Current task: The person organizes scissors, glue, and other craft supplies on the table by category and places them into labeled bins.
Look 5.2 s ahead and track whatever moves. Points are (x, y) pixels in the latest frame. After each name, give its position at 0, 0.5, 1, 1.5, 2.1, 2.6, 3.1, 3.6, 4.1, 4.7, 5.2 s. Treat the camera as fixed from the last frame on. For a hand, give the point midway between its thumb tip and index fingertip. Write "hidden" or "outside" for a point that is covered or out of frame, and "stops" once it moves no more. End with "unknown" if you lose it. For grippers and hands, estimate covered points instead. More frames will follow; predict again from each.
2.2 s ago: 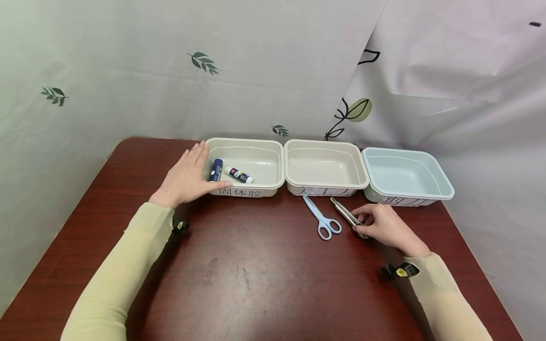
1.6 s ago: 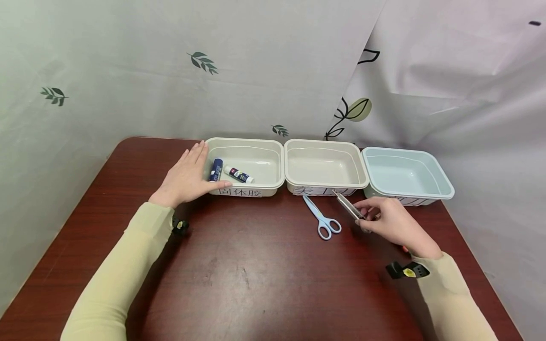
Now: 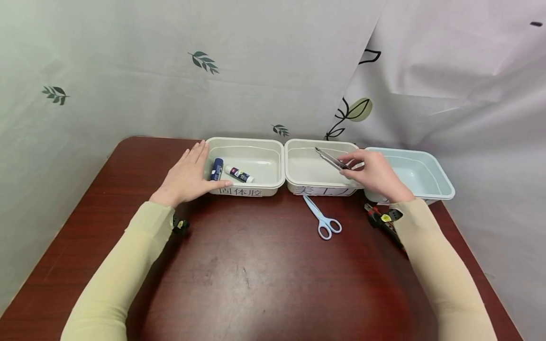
small silver utility knife: (332, 160) (322, 163) (321, 162) (319, 170) stops
right hand: (337, 166) (327, 165) (326, 165) (324, 160) (329, 155) (340, 151) (349, 157) (355, 166) (360, 182) (368, 197) (376, 212)

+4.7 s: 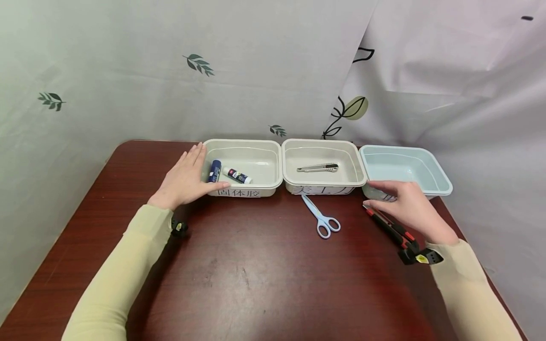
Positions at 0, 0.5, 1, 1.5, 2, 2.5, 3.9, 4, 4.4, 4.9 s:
red and black utility knife: (390, 226) (390, 226) (390, 226) (390, 226) (390, 227) (391, 227) (376, 213) (374, 211) (363, 207) (353, 195)
right hand: (365, 194) (373, 210) (383, 219) (391, 229) (393, 234) (391, 234) (380, 219) (378, 218) (366, 213) (357, 201)

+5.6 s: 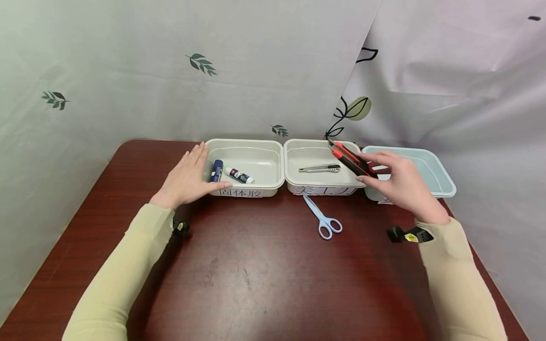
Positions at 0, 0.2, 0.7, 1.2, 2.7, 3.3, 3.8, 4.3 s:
red and black utility knife: (353, 162) (349, 156) (341, 150) (329, 158) (319, 177) stops
right hand: (358, 168) (354, 161) (345, 153) (333, 161) (324, 165) (327, 161) (330, 164) (334, 172)

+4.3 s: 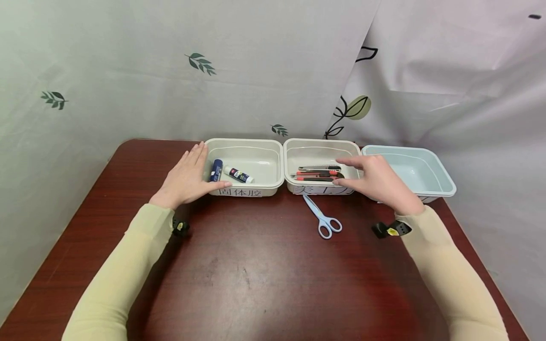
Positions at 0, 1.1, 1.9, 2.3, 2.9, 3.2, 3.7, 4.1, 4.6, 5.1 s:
right hand: (333, 172) (328, 199) (324, 209) (321, 214) (318, 220) (315, 223) (320, 226) (323, 227) stops

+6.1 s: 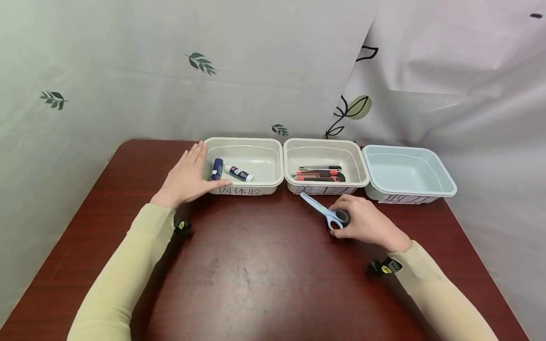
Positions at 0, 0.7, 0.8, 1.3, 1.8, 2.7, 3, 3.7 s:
light blue scissors: (326, 212) (340, 195) (343, 192) (365, 178) (388, 163) (411, 159) (408, 163) (400, 181)
right hand: (328, 225) (343, 207) (346, 205) (368, 190) (390, 175) (414, 168) (412, 171) (404, 167)

